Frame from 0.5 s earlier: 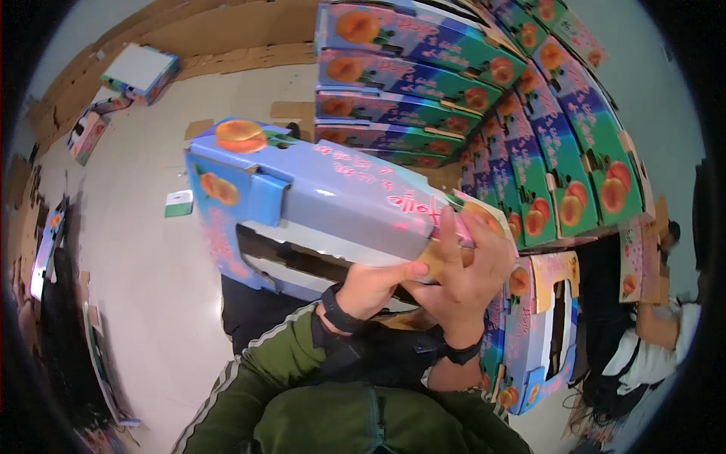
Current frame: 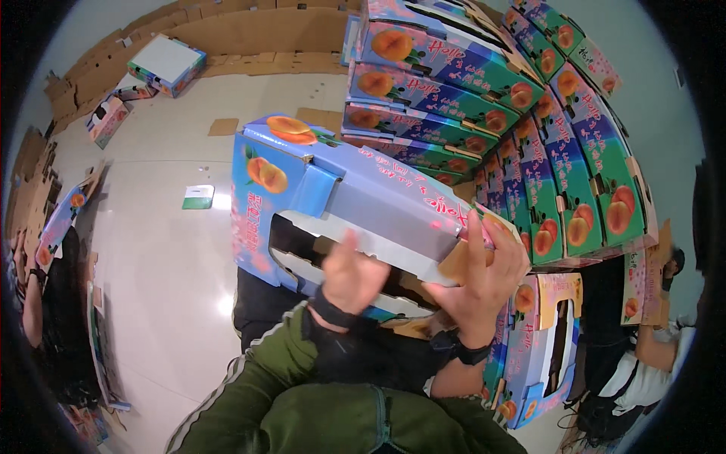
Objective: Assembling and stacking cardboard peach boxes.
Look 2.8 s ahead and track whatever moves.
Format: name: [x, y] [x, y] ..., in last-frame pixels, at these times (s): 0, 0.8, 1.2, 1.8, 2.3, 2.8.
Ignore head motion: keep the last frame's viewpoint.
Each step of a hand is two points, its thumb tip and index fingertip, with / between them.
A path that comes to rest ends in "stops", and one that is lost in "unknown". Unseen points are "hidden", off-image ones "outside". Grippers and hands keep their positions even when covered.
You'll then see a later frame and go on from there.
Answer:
blue and green cardboard peach box: [369, 218] [369, 216] [368, 217] [378, 224] stops
left hand: [348, 230]/[371, 197] [298, 197]/[326, 170] [302, 199]/[322, 170] [410, 297]/[415, 272] [386, 325]/[398, 296] [377, 320]/[404, 302]
right hand: [431, 272]/[471, 217] [433, 272]/[468, 220] [430, 273]/[465, 221] [437, 252]/[471, 191] [433, 266]/[466, 205] [423, 279]/[458, 224]

